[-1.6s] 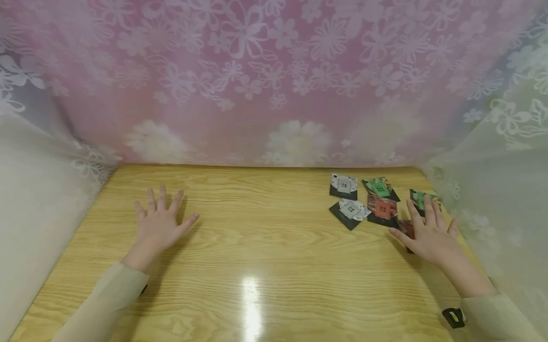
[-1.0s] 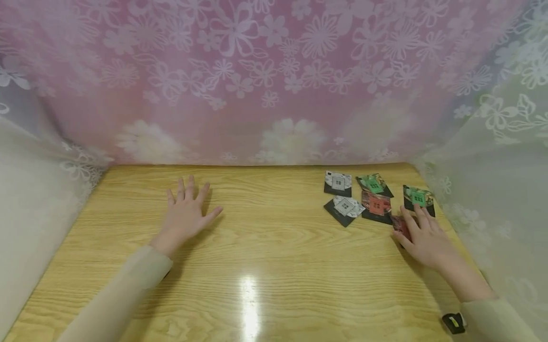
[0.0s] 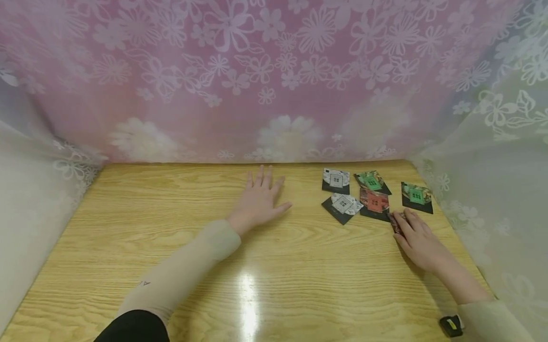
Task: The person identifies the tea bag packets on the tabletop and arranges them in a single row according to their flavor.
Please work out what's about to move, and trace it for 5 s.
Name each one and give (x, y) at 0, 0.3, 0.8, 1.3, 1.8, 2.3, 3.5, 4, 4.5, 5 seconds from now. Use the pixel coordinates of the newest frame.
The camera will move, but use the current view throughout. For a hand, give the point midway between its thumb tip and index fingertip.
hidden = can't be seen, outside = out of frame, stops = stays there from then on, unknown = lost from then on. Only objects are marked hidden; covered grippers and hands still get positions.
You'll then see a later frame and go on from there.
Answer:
white and black tea bag packet: (342, 208) (342, 208) (342, 208) (342, 208) (343, 210) (340, 214) (304, 214) (270, 208) (239, 204) (210, 201)
left hand: (293, 189) (314, 190) (343, 201) (356, 207) (358, 212) (356, 217) (316, 218) (284, 210) (253, 205) (224, 200)

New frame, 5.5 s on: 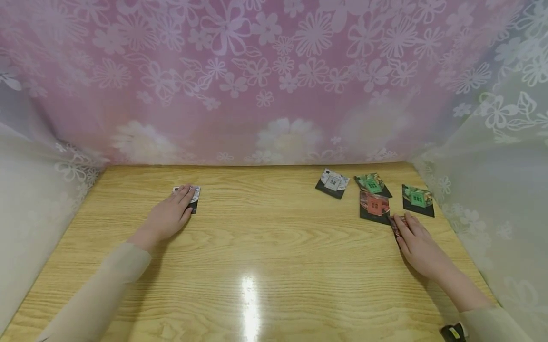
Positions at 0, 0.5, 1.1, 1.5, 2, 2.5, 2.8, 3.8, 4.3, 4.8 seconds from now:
white and black tea bag packet: (184, 199) (170, 199) stops
white and black tea bag packet: (332, 183) (332, 183) (332, 183) (332, 183) (332, 183) (332, 183) (332, 183) (333, 185) (332, 187) (317, 189)
left hand: (201, 198) (187, 198) (188, 194) (217, 189) (269, 187) (312, 187) (329, 184) (346, 186) (344, 188) (329, 190)

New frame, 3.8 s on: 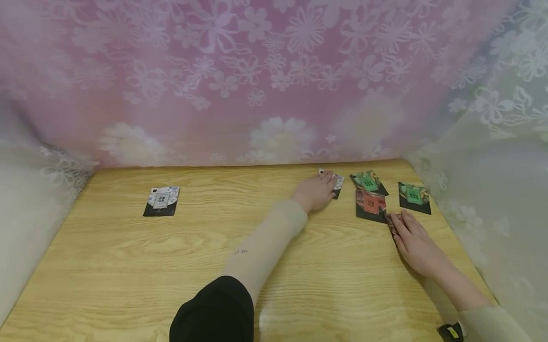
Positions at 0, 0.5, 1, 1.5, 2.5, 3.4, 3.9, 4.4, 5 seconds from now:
white and black tea bag packet: (329, 184) (328, 186) (312, 188) (288, 190) (238, 194) (209, 200) (206, 200) stops
left hand: (342, 185) (339, 187) (325, 189) (301, 191) (251, 194) (223, 200) (220, 200) unknown

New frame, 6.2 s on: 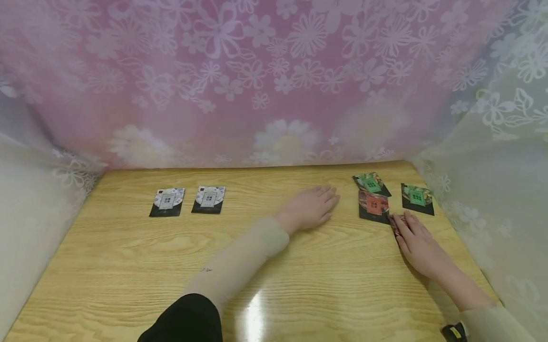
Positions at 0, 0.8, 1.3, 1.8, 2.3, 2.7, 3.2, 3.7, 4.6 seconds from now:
red and black tea bag packet: (374, 207) (374, 207) (371, 208) (356, 211) (339, 211) (321, 208) (299, 205) (278, 203) (258, 199)
left hand: (341, 205) (383, 213) (377, 215) (361, 218) (343, 218) unknown

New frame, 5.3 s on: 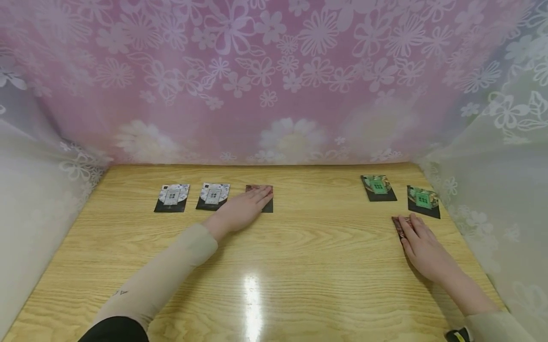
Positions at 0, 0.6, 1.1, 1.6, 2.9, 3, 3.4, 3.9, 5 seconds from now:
red and black tea bag packet: (410, 232) (410, 232) (410, 232) (396, 229) (329, 208) (325, 206) (314, 202) (301, 197) (301, 198)
right hand: (405, 226) (405, 226) (404, 226) (391, 224) (326, 202) (322, 200) unknown

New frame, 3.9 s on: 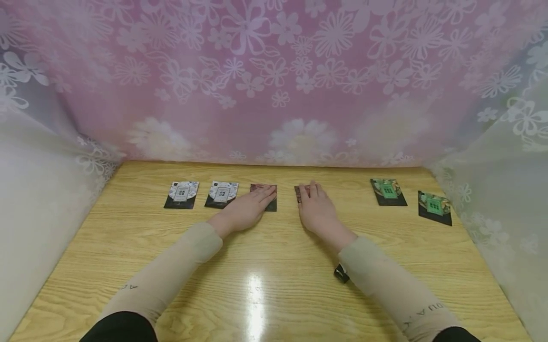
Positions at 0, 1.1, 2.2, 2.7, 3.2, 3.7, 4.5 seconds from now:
right hand: (306, 193) (304, 197) (297, 197) (320, 187) (359, 181) (382, 186) (381, 188)

